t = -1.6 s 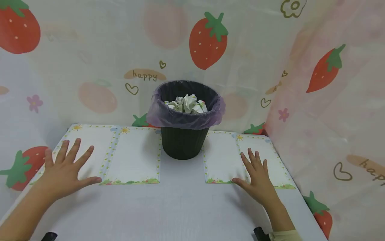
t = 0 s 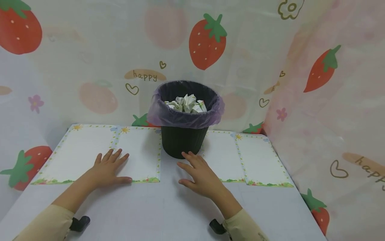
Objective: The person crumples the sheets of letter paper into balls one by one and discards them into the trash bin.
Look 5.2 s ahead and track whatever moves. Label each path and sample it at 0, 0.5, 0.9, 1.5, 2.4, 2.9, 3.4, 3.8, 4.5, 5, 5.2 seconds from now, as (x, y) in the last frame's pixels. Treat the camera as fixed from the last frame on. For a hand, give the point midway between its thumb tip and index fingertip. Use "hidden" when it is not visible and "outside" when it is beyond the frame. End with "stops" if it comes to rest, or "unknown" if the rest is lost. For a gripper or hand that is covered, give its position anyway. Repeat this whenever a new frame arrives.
white letter paper with decorated border: (135, 153) (136, 155) (137, 162) (134, 174) (132, 178) (132, 178) (131, 177) (132, 178) (132, 171) (137, 164) (146, 158)
left hand: (133, 164) (134, 166) (132, 175) (127, 188) (119, 192) (119, 193) (119, 192) (121, 193) (109, 166) (105, 161) (111, 157)
right hand: (177, 168) (162, 171) (154, 168) (153, 164) (153, 168) (152, 168) (152, 161) (155, 165) (160, 166) (170, 163) (176, 161)

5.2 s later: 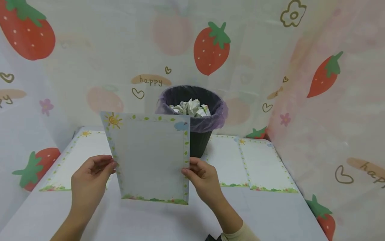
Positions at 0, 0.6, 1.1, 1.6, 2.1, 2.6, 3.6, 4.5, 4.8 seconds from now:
white letter paper with decorated border: (151, 160) (166, 158) (171, 157) (171, 154) (168, 149) (171, 148) (179, 164) (182, 166) (175, 164)
left hand: (118, 158) (155, 157) (168, 158) (164, 154) (165, 155) (172, 161) (175, 167) (171, 164) (166, 161)
right hand: (180, 163) (187, 159) (193, 151) (193, 152) (182, 158) (178, 162) (176, 173) (176, 170) (177, 168)

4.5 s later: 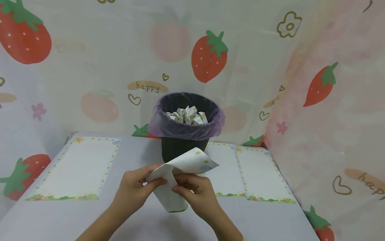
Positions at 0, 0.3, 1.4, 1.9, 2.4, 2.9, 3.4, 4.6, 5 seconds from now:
white letter paper with decorated border: (177, 174) (171, 172) (172, 186) (179, 188) (173, 185) (174, 188) (182, 190) (170, 190) (175, 183)
left hand: (166, 172) (162, 169) (173, 181) (177, 180) (171, 175) (171, 184) (175, 184) (166, 172) (169, 173)
right hand: (172, 179) (172, 177) (174, 173) (177, 177) (172, 181) (169, 183) (182, 174) (173, 188) (172, 181)

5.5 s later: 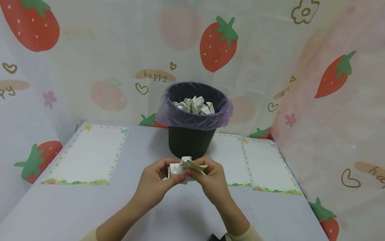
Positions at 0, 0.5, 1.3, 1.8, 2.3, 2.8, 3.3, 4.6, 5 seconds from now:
white letter paper with decorated border: (183, 170) (179, 169) (183, 170) (186, 177) (181, 176) (185, 178) (188, 174) (181, 170) (182, 170)
left hand: (182, 167) (175, 163) (181, 164) (186, 173) (175, 166) (179, 172) (187, 173) (178, 168) (181, 166)
right hand: (185, 166) (179, 166) (184, 166) (186, 175) (184, 177) (181, 174) (187, 167) (177, 173) (181, 170)

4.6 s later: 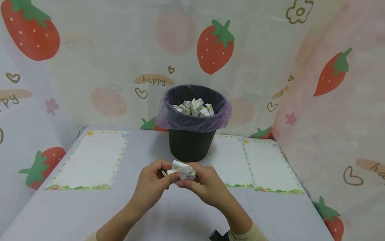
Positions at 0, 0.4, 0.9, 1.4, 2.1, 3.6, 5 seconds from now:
right hand: (177, 174) (181, 172) (179, 170) (178, 167) (186, 170) (179, 170) (186, 165)

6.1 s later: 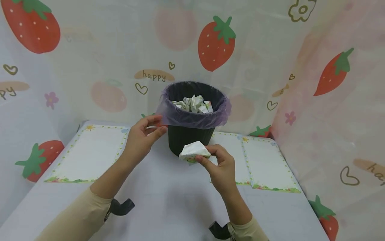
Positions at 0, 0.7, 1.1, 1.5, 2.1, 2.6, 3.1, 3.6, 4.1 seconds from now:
white letter paper with decorated border: (194, 152) (196, 149) (196, 149) (195, 152) (208, 134) (222, 108) (227, 87) (227, 72) (221, 66)
left hand: (164, 123) (170, 98) stops
right hand: (195, 152) (198, 149) (199, 149) (198, 151) (211, 135) (223, 109) (227, 87) (225, 72) (219, 66)

